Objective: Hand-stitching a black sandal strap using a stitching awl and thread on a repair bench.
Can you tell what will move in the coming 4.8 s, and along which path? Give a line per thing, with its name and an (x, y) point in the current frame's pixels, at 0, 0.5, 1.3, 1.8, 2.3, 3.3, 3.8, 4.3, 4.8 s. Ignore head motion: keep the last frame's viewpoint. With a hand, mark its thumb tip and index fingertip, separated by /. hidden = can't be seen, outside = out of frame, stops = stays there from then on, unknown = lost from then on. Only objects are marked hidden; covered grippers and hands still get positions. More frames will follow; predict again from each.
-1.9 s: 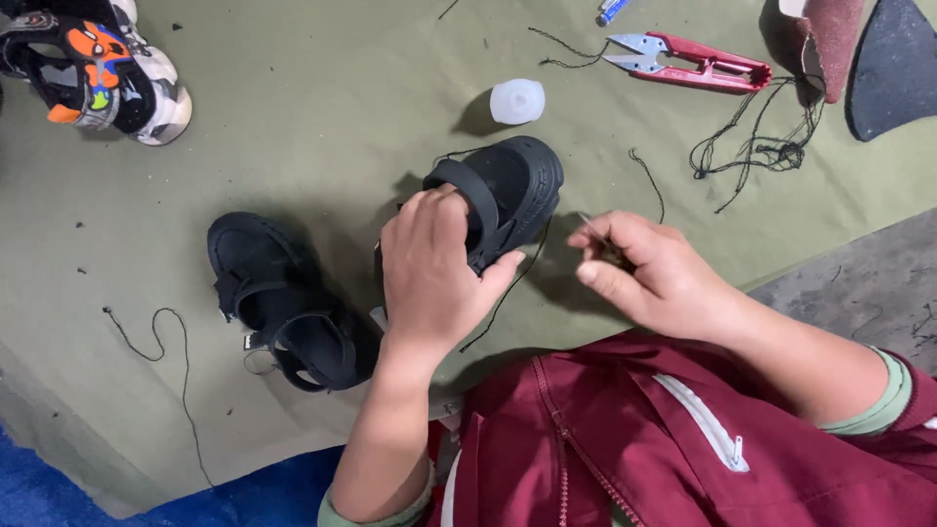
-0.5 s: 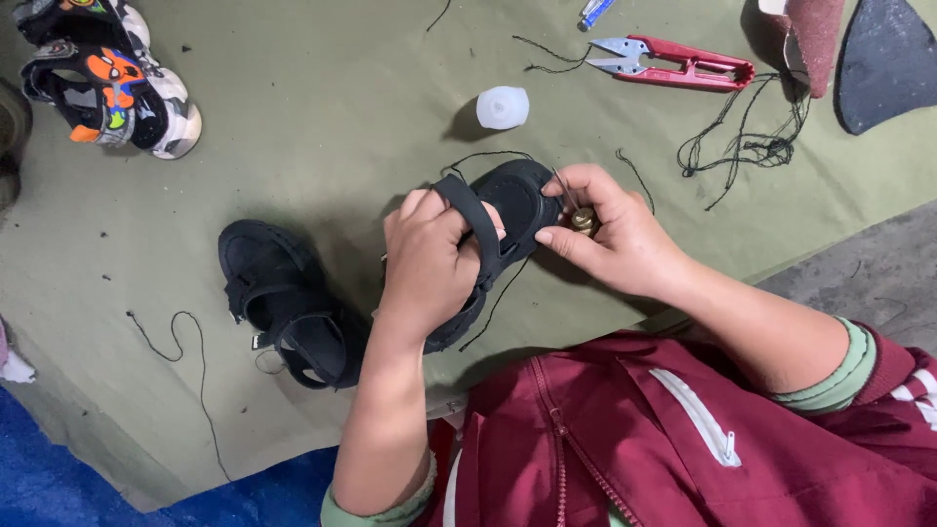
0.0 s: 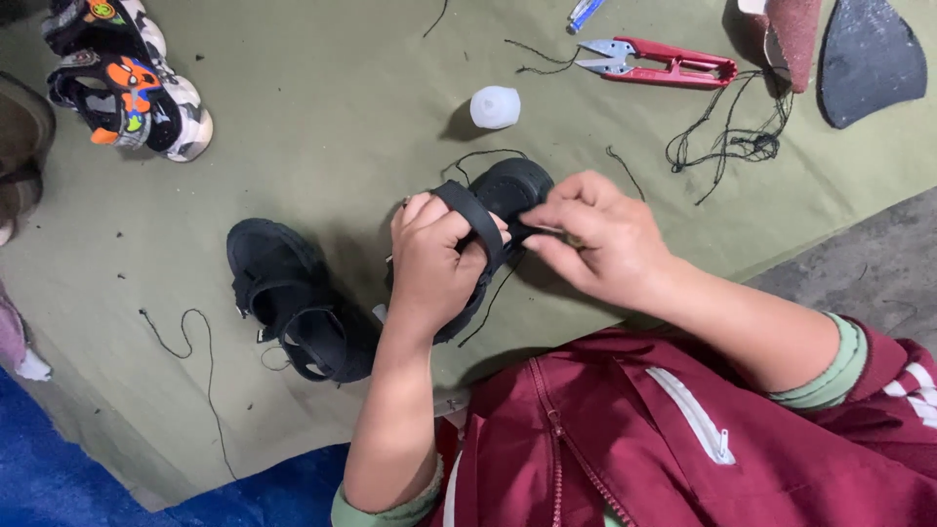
wooden-handled stitching awl: (583, 222) (579, 206) (561, 216) (565, 213) (563, 215) (563, 210) (555, 207) (665, 200) (598, 277)
left hand: (492, 229)/(504, 236) (496, 233)/(504, 242) (484, 249)/(478, 262) (491, 249)/(490, 265) (496, 265)/(479, 282) (518, 259)/(497, 243) (494, 251)/(494, 256) (496, 250)/(484, 258) (495, 251)/(486, 252)
right hand: (531, 235)/(529, 216) (536, 213)/(535, 208) (527, 223)/(527, 218) (531, 223)/(531, 215) (530, 229)/(528, 220) (533, 229)/(531, 216) (526, 226)/(526, 215) (652, 188)/(634, 176) (606, 299)/(580, 247)

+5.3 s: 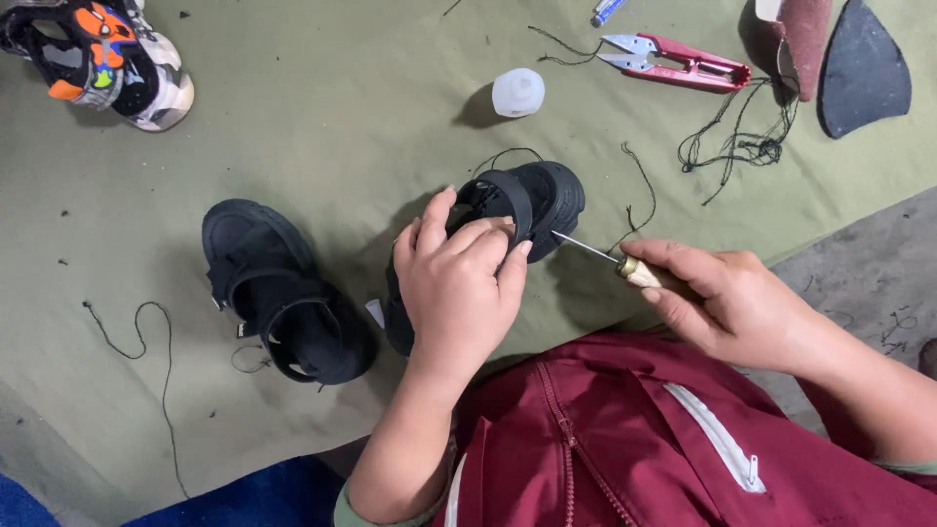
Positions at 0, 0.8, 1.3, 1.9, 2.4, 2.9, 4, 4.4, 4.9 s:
wooden-handled stitching awl: (635, 271) (633, 267) (626, 280) (626, 280) (624, 281) (623, 281) (600, 286) (597, 286) (590, 285)
right hand: (654, 297)/(627, 247) (655, 293)/(623, 247) (643, 305)/(612, 261) (640, 306)/(611, 261) (638, 305)/(610, 262) (635, 304)/(610, 263) (610, 306)/(585, 270) (604, 309)/(590, 265) (597, 303)/(579, 268)

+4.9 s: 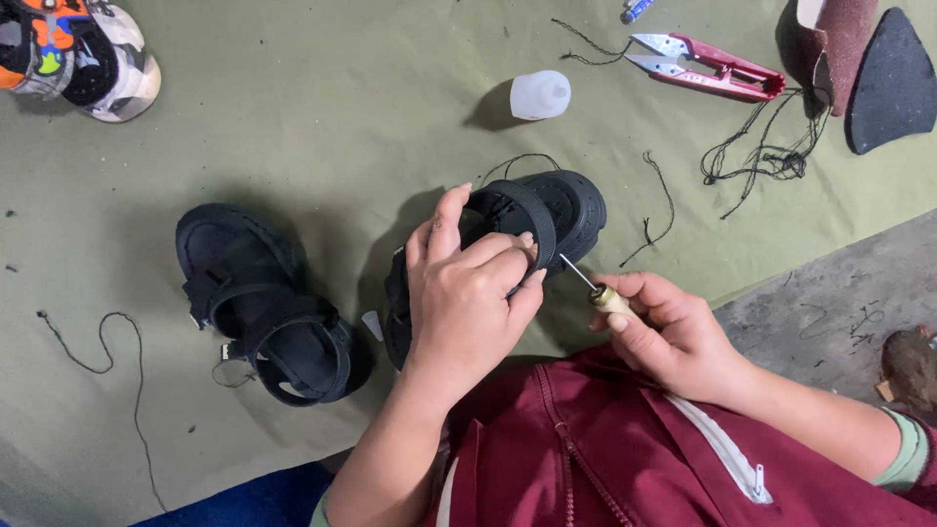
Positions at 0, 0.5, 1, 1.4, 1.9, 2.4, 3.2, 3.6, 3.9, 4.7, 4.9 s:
wooden-handled stitching awl: (609, 303) (607, 300) (605, 296) (608, 295) (620, 323) stops
left hand: (535, 264)/(525, 262) (531, 265)/(524, 265) (534, 269)/(519, 276) (535, 270)/(515, 281) (537, 267)/(512, 272) (544, 269)/(529, 258) (540, 268)/(517, 267) (536, 266)/(518, 261) (538, 264)/(520, 257) (539, 270)/(509, 273) (538, 269)/(512, 268)
right hand: (615, 322)/(594, 283) (605, 319)/(596, 277) (610, 308)/(580, 287) (608, 306)/(580, 289) (602, 233)/(582, 217) (558, 237)/(555, 229) (567, 237)/(560, 234) (558, 226)/(553, 209) (557, 211)/(550, 208) (567, 246)/(563, 240) (565, 251)/(563, 243)

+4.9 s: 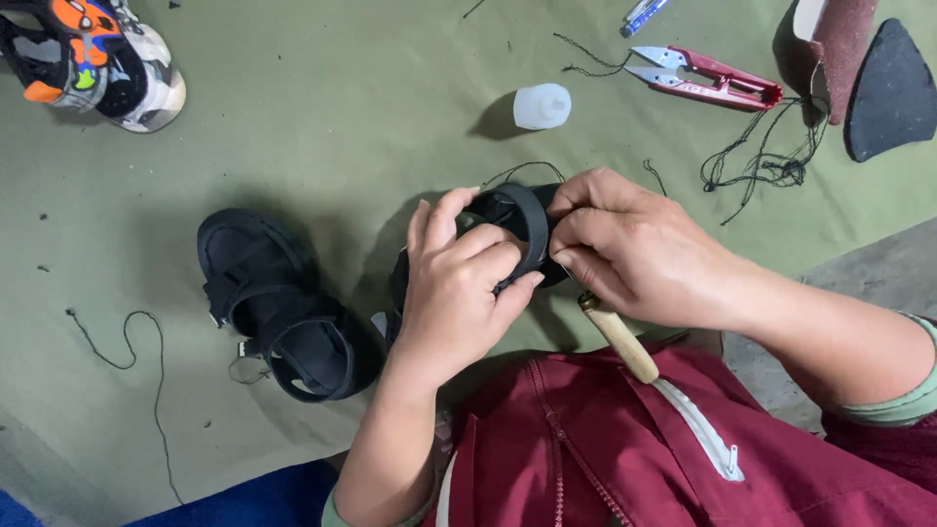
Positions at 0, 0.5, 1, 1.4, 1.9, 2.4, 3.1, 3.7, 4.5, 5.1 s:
black sandal: (498, 246) (502, 245) (502, 249) (517, 246) (523, 246) (515, 251) (520, 271) (516, 259) (507, 263) (511, 266)
wooden-handled stitching awl: (609, 325) (609, 325) (609, 325) (614, 321) (624, 332) (621, 340) (627, 348) (630, 312) (710, 150) (710, 150)
black stitching thread: hidden hidden hidden (535, 278) (528, 286) (520, 291) (508, 343) (514, 339) (522, 327) (573, 275)
left hand: (538, 273)/(513, 271) (534, 266)/(514, 272) (531, 264)/(517, 273) (539, 260)/(517, 275) (546, 259)/(524, 274) (543, 264)/(526, 270) (551, 286)/(525, 264) (544, 275)/(516, 235) (538, 267)/(526, 254) (539, 294)/(511, 259)
right hand: (563, 255)/(562, 247) (553, 264)/(555, 259) (567, 268)/(572, 261) (587, 322)/(579, 318) (582, 297)/(563, 304) (591, 304)/(547, 299) (601, 318)/(550, 302) (631, 315)/(590, 296) (580, 290)/(581, 268) (588, 275)/(587, 264)

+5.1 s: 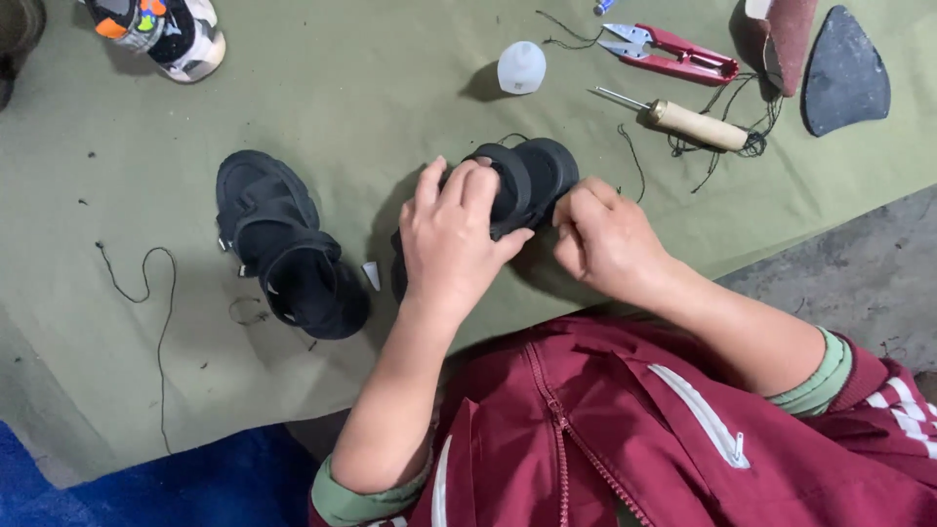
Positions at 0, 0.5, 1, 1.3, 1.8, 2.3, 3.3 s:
black sandal: (490, 205) (492, 189) (482, 180) (482, 179) (490, 179) (492, 190) (497, 200)
black stitching thread: (550, 227) (591, 222) (589, 232) (597, 212) (646, 187) (666, 197) (685, 197)
left hand: (516, 238)/(488, 193) (515, 220)/(483, 175) (508, 207)/(461, 172) (511, 203)/(461, 155) (514, 197)/(480, 146) (472, 163)/(475, 162) (491, 190)/(482, 185)
right hand: (564, 226)/(562, 215) (637, 236)/(625, 247) (719, 297)/(711, 306) (741, 238)/(737, 236) (798, 179)/(817, 163) (875, 159)/(900, 160) (522, 221)/(556, 135)

